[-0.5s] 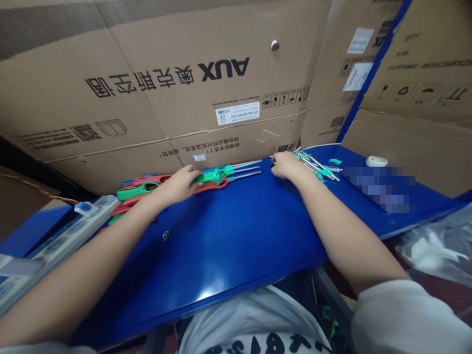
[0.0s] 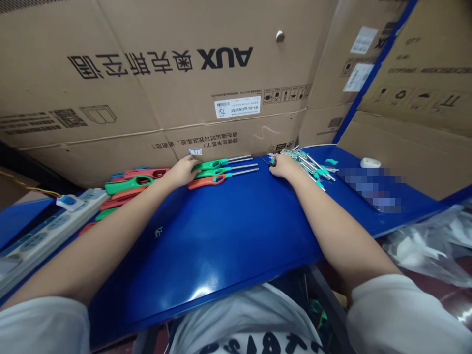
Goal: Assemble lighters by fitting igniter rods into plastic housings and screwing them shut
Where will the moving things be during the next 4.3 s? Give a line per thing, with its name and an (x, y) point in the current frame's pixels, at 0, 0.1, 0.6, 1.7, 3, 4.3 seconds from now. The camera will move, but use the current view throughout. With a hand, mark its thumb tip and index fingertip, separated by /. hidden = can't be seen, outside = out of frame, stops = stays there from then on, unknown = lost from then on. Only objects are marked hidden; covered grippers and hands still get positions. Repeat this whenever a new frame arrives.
black and yellow screwdriver: (272, 160) (273, 160) (275, 160) (277, 170) stops
red lighter housing half: hidden hidden hidden (154, 174) (224, 210) (214, 211)
red lighter housing half: hidden hidden hidden (155, 177) (225, 214) (218, 216)
left hand: (199, 170)/(203, 167) (199, 169)/(203, 165) (201, 168)/(203, 165) (163, 167)/(159, 167) (231, 219)/(230, 209) (213, 220)/(215, 210)
right hand: (272, 169)/(273, 164) (272, 169)/(274, 164) (274, 169)/(277, 164) (255, 186)/(251, 186) (244, 205)/(237, 207) (240, 216)/(241, 215)

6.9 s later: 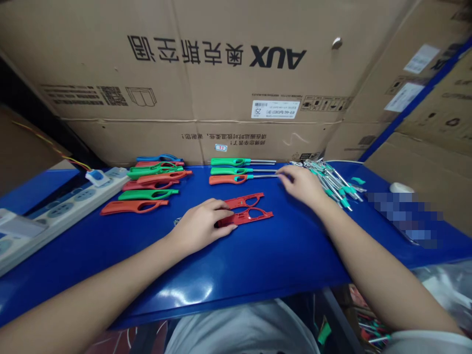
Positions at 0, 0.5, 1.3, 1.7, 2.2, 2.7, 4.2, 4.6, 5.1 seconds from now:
metal igniter rod with green tip: hidden hidden (315, 171) (271, 189) (260, 205) (262, 202) (250, 212) (246, 220) (267, 233)
small igniter with white wire: hidden hidden (294, 158) (248, 186) (235, 204) (236, 202) (237, 212) (235, 222) (235, 237)
left hand: (234, 225)/(235, 218) (233, 225)/(233, 216) (227, 223)/(227, 218) (232, 209)/(227, 184) (236, 216)/(237, 196) (233, 213)/(234, 197) (236, 218)/(239, 212) (238, 227)/(238, 224) (245, 243)/(245, 238)
right hand: (281, 178)/(277, 176) (314, 183)/(315, 181) (304, 167)/(306, 166) (266, 193)/(266, 192) (255, 209)/(253, 206) (258, 206)/(255, 203) (252, 215)/(245, 215) (249, 223)/(246, 225) (293, 177)/(295, 177)

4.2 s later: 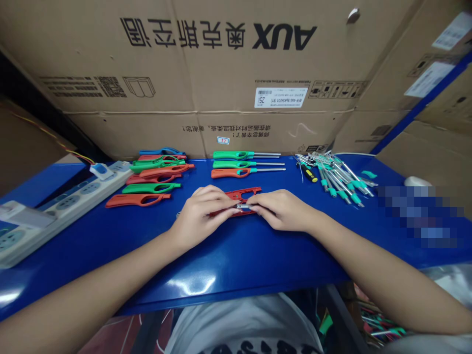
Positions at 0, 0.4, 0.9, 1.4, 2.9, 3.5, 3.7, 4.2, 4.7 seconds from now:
metal igniter rod with green tip: (252, 206) (248, 215) (269, 227) stops
small igniter with white wire: (239, 206) (236, 216) (236, 231) (233, 237) (240, 209) (220, 180) (219, 180) (230, 196) (231, 199)
pile of green-tipped metal rods: (336, 176) (336, 176) (336, 176) (336, 176) (336, 176) (327, 178) (319, 180) (324, 172) (325, 169)
left hand: (237, 212)/(241, 207) (239, 222)/(240, 219) (246, 237)/(247, 233) (249, 245)/(254, 226) (241, 215)/(243, 211) (223, 186)/(220, 185) (220, 181)/(218, 182) (232, 199)/(230, 200) (233, 201)/(231, 202)
right hand: (254, 210)/(246, 209) (251, 217)/(248, 219) (298, 171)/(301, 170) (300, 170)/(300, 174) (311, 172)/(317, 174) (317, 164)/(321, 167) (310, 169)/(315, 172) (315, 159)/(312, 157) (308, 159)/(306, 156)

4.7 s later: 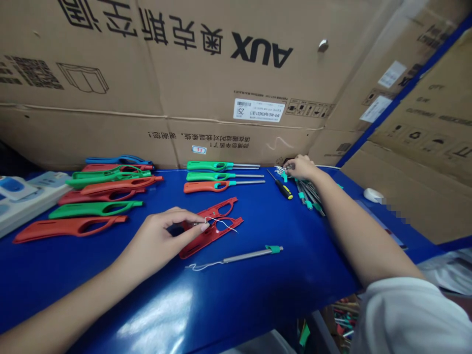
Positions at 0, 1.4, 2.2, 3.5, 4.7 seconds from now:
left hand: (209, 225)/(207, 225) (210, 226)/(208, 225) (216, 233)/(211, 233) (217, 238)/(213, 235) (214, 236)/(211, 235)

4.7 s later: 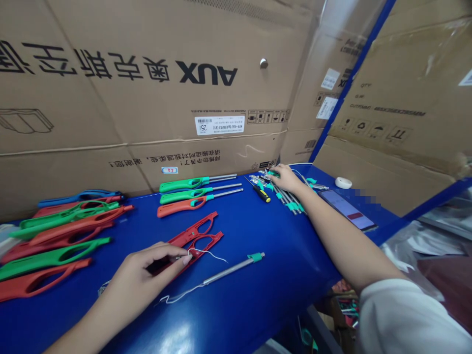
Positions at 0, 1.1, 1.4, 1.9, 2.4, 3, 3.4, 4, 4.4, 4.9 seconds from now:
right hand: (269, 175)/(268, 170) (280, 174)/(278, 172) (269, 179)/(268, 178) (266, 176)/(263, 176) (270, 199)/(278, 195) (272, 183)/(281, 185) (280, 179)/(281, 177) (285, 186)/(285, 180) (290, 168)/(289, 170) (292, 165)/(290, 166)

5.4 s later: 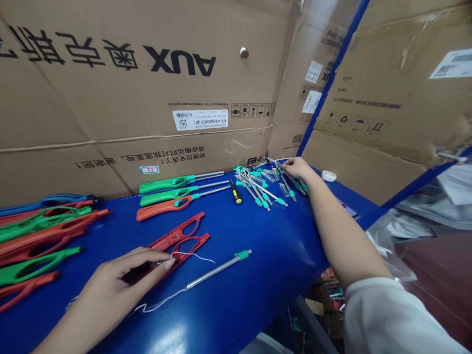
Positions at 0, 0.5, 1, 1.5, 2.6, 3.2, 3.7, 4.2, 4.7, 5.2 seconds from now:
red lighter housing half: (176, 259) (176, 259) (176, 259) (176, 259) (176, 259) (169, 269) (162, 274) (156, 283) (158, 278) (158, 275)
small igniter with white wire: (173, 256) (172, 256) (173, 257) (171, 257) (175, 261) (167, 283) (163, 282) (164, 275) (168, 275) (190, 246)
left hand: (177, 266)/(174, 262) (173, 268)/(173, 262) (175, 267)/(173, 262) (169, 267)/(172, 260) (174, 266)/(178, 263) (167, 287)/(174, 276) (145, 272)/(156, 261) (148, 295)/(156, 278) (155, 281)/(162, 273) (153, 266)/(160, 262)
right hand: (281, 170)/(281, 170) (281, 171)/(283, 170) (282, 173)/(281, 173) (298, 178)/(296, 173) (273, 160)/(268, 160) (193, 262)/(198, 257) (193, 262)/(192, 265) (189, 269)/(187, 268) (174, 275)/(181, 269) (191, 245)/(195, 246)

